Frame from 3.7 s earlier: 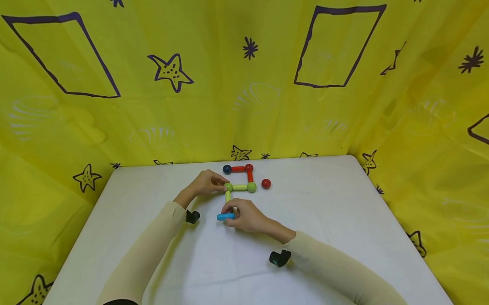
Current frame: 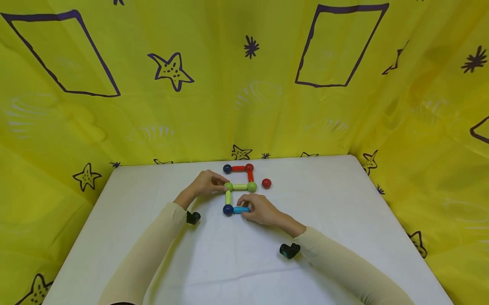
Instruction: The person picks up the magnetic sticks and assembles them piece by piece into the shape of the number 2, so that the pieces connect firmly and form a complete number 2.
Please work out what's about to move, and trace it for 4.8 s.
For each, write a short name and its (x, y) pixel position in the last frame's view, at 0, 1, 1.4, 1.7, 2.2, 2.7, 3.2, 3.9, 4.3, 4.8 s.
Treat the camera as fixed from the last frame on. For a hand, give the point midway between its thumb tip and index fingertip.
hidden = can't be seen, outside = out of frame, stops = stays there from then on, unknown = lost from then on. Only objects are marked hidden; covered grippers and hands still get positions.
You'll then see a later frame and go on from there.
right hand: (243, 211) (273, 198) (277, 195) (276, 190) (270, 183) (268, 184) (269, 184) (269, 184) (267, 187) (270, 184)

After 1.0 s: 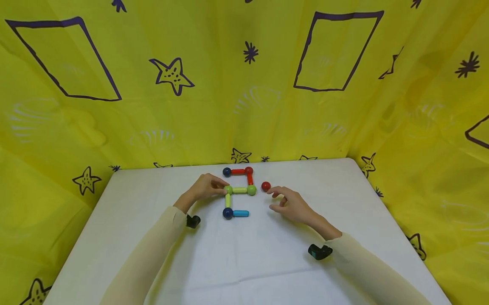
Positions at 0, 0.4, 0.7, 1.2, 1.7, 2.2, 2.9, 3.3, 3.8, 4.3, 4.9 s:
red magnetic ball: (266, 186) (266, 186) (266, 186) (266, 186) (266, 186) (266, 186) (265, 187) (264, 188) (266, 184) (264, 191) (256, 207)
right hand: (272, 201) (277, 198) (275, 193) (269, 186) (268, 187) (268, 186) (268, 187) (266, 190) (269, 186) (266, 193) (258, 209)

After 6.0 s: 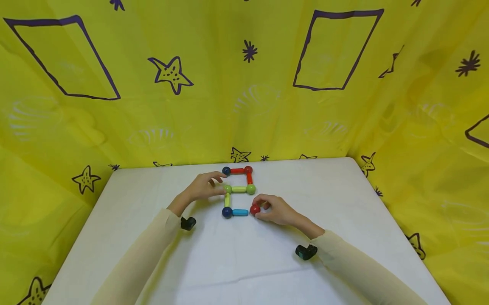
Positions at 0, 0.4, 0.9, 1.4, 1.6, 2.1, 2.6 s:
left hand: (230, 185) (236, 190) (246, 205) (244, 212) stops

